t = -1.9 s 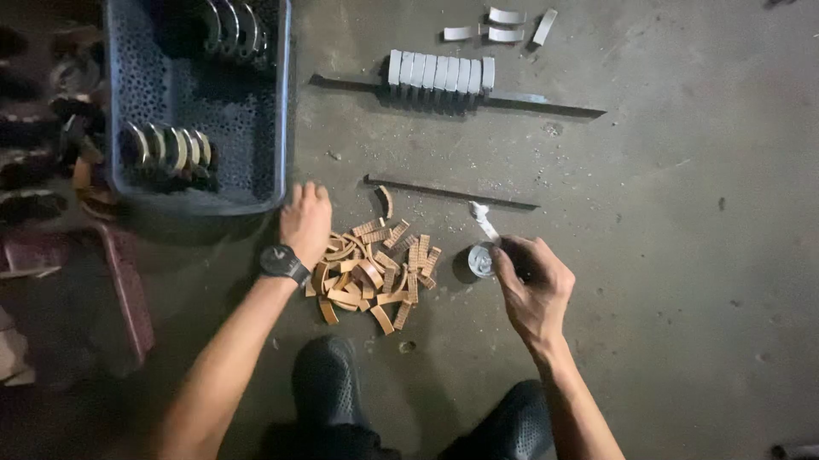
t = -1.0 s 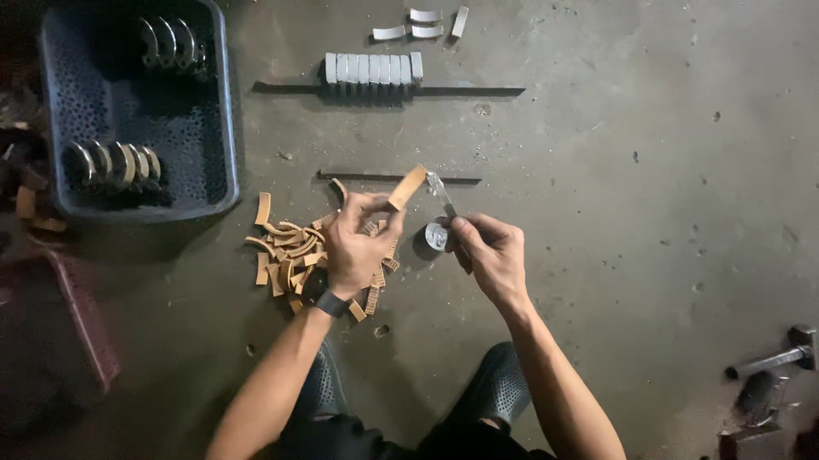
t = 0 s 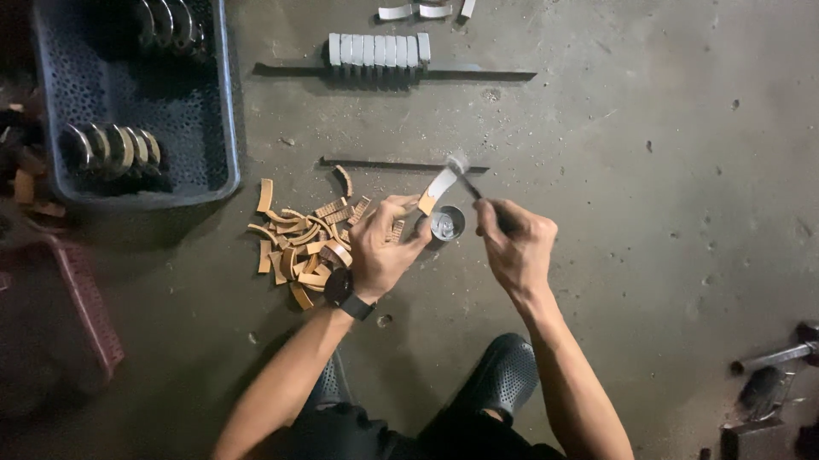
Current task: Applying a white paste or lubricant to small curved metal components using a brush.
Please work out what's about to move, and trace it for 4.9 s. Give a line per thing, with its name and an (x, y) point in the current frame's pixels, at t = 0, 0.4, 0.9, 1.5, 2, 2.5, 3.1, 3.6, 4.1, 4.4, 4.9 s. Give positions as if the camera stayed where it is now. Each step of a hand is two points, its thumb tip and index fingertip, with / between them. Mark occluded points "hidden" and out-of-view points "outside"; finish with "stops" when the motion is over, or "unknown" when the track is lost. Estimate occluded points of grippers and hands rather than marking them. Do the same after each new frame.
thin metal paste spatula: (470, 187) (468, 178) (474, 163) (469, 197) (468, 188) (472, 184) (459, 181) (444, 206) (447, 209) (449, 208) (442, 208)
curved tan brake lining: (438, 189) (432, 222) (453, 209) (425, 185) (440, 188) outside outside outside stops
curved tan brake lining: (265, 195) (265, 195) (265, 195) (265, 195) (265, 195) hidden hidden (270, 203) (266, 207) (289, 201) (432, 196)
left hand: (430, 219)/(408, 215) (419, 212)/(432, 196) (438, 232)/(432, 214) (419, 210)/(405, 203) (430, 222)/(410, 212) (364, 1)/outside (339, 58)/(324, 86) (275, 219)/(258, 212) (257, 214)/(251, 211) (285, 215)/(273, 210) (419, 224)/(405, 210)
right hand: (484, 204)/(480, 202) (471, 206)/(467, 193) (478, 195)/(475, 191) (483, 209)/(476, 211) (483, 201)/(481, 201) (483, 199)/(485, 192) (466, 194)/(472, 186) (456, 222)/(459, 210) (459, 226)/(462, 215) (461, 225)/(463, 214) (459, 228)/(449, 239)

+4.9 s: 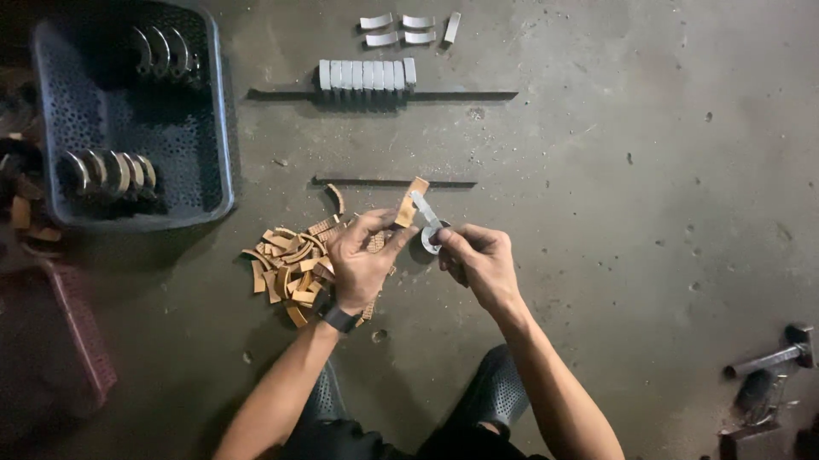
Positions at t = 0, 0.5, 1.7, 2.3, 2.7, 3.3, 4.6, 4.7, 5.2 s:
thin metal paste spatula: (429, 215) (427, 222) (454, 179) (455, 213) (446, 207) (494, 199) (434, 201) (431, 203) (427, 213)
curved tan brake lining: (411, 202) (413, 204) (440, 220) (423, 203) (433, 197) (444, 107) (485, 43) stops
left hand: (407, 230)/(393, 217) (406, 230)/(392, 221) (425, 243)/(415, 223) (415, 229)/(401, 220) (426, 232)/(407, 227) (410, 152)/(402, 141) (312, 223)/(286, 206) (304, 243)/(264, 225) (321, 216)/(319, 206)
right hand: (445, 234)/(437, 244) (447, 236)/(447, 235) (460, 207)/(456, 201) (469, 228)/(464, 227) (462, 223)/(462, 219) (503, 219)/(494, 219) (447, 223)/(451, 209) (444, 226)/(446, 213) (443, 236)/(443, 224)

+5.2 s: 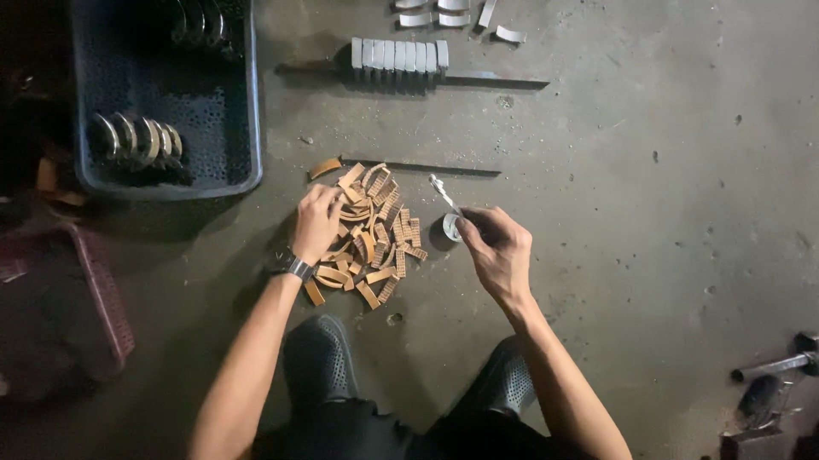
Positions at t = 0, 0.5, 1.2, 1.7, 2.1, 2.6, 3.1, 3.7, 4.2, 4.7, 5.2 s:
thin metal paste spatula: (448, 199) (452, 201) (456, 200) (464, 197) (524, 175) (453, 196) (486, 168) (481, 202) (480, 203) (495, 215) (498, 227)
curved tan brake lining: (351, 175) (348, 176) (450, 185) (447, 193) (449, 198) (448, 237) (461, 214) (442, 191) (457, 202) (451, 156) (526, 29)
left hand: (341, 200)/(339, 190) (342, 193)/(337, 177) (443, 215)/(430, 200) (438, 223)/(422, 214) (430, 215)/(426, 195) (442, 218)/(457, 200) (450, 235)/(443, 217) (434, 218)/(422, 204) (441, 231)/(426, 221) (421, 187)/(416, 174) (499, 42)/(495, 36)
right hand: (462, 223)/(463, 212) (467, 223)/(468, 213) (475, 220)/(468, 230) (481, 213)/(480, 210) (528, 201)/(521, 202) (472, 220)/(467, 205) (490, 200)/(486, 195) (492, 220)/(485, 222) (497, 214)/(495, 216) (505, 232)/(499, 232) (507, 242)/(499, 244)

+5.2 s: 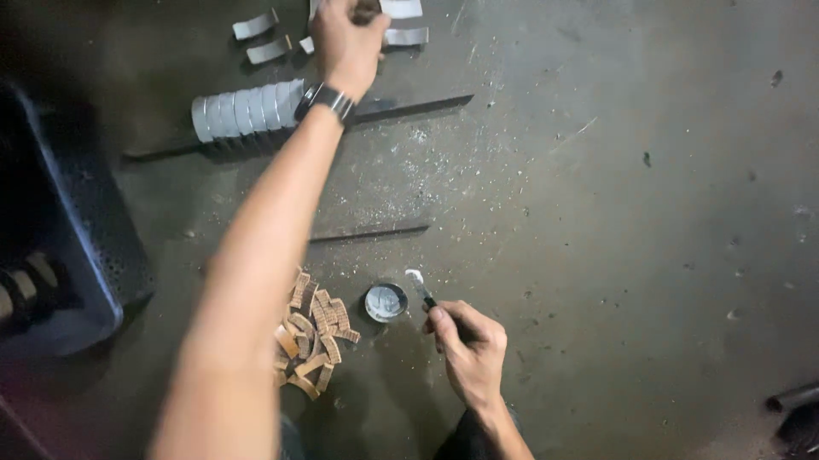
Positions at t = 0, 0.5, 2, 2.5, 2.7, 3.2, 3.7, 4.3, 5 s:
thin metal paste spatula: (424, 291) (420, 257) (359, 301) (367, 287) (348, 312) (414, 261) (351, 271) (352, 303) (370, 283)
curved tan brake lining: (401, 8) hidden outside stops
curved tan brake lining: hidden hidden (295, 287) (309, 309) (312, 319) (316, 327) (338, 346) (318, 319) (320, 322)
left hand: (383, 18)/(376, 10) (350, 84)/(338, 73) (294, 310)/(280, 296) (316, 330)/(289, 324) (322, 340)/(290, 338) (308, 340)/(294, 322) (333, 338)/(331, 295) (326, 337)/(306, 323) (325, 339)/(300, 335)
right hand: (436, 313)/(429, 314) (430, 287)/(429, 277) (378, 333)/(373, 329) (386, 315)/(387, 310) (371, 335)/(375, 323) (427, 296)/(424, 292) (367, 313)/(365, 297) (378, 322)/(380, 328) (396, 302)/(397, 296)

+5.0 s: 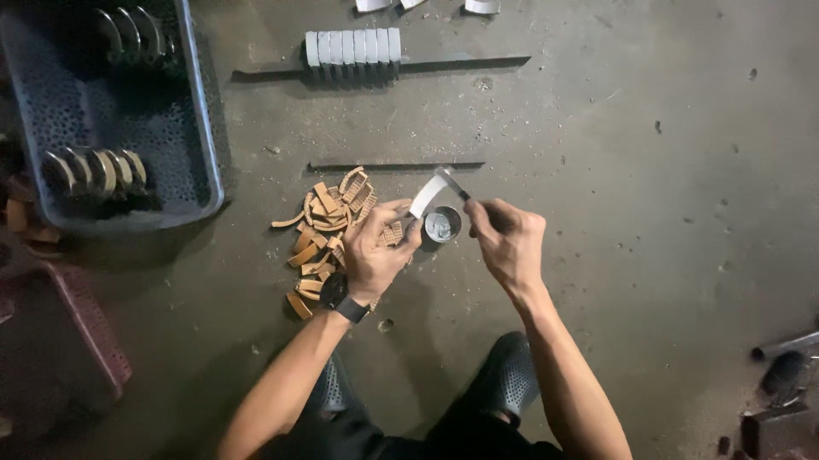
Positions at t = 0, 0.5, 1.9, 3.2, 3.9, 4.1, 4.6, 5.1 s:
thin metal paste spatula: (456, 188) (480, 210) (408, 205) (417, 203) (428, 202) (447, 189) (407, 189) (446, 172)
curved tan brake lining: (427, 194) (445, 5) outside stops
curved tan brake lining: hidden hidden (325, 200) (409, 191) (409, 202) (407, 201) (414, 242) (417, 206)
left hand: (417, 224)/(400, 215) (425, 22)/(420, 13) (316, 189)/(314, 184) (405, 221)/(390, 206) (403, 229)/(385, 225) (404, 227)/(387, 218) (406, 221)/(420, 201) (407, 232)/(396, 216)
right hand: (476, 202)/(474, 204) (491, 227)/(485, 227) (425, 225)/(428, 211) (439, 221)/(434, 237) (446, 217)/(447, 216) (464, 207)/(460, 204) (433, 217)/(427, 206) (456, 201)/(448, 201)

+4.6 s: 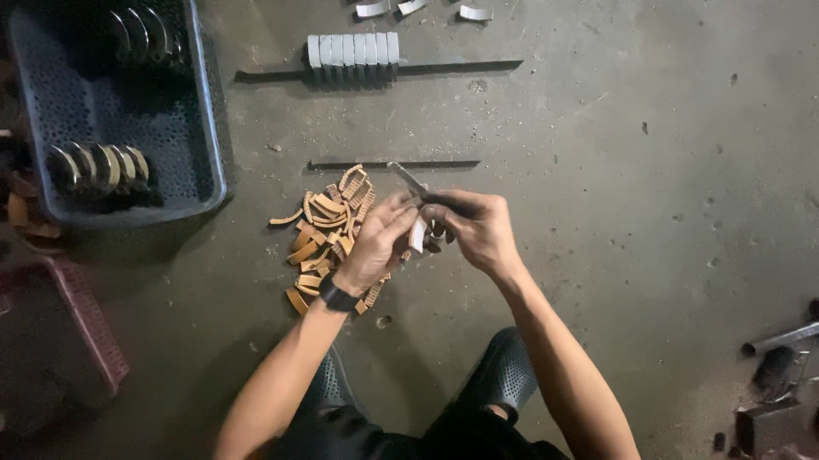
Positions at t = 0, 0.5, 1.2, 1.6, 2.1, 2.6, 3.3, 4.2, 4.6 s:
thin metal paste spatula: (411, 181) (449, 165) (424, 209) (443, 188) (456, 219) (467, 223) (481, 222) (456, 238) (473, 229)
curved tan brake lining: (417, 233) (420, 198) (408, 188) (417, 193) (364, 37) hidden hidden hidden hidden
left hand: (409, 212)/(422, 194) (410, 223)/(399, 208) (403, 214)/(387, 208) (408, 218)/(391, 212) (356, 51)/(345, 46) unknown
right hand: (436, 208)/(430, 198) (459, 192)/(450, 194) (446, 221)/(444, 221) (460, 203)/(454, 212) (469, 234)/(463, 250) (479, 237)/(472, 242) (498, 237)/(497, 231) (471, 244)/(465, 249) (481, 240)/(485, 237)

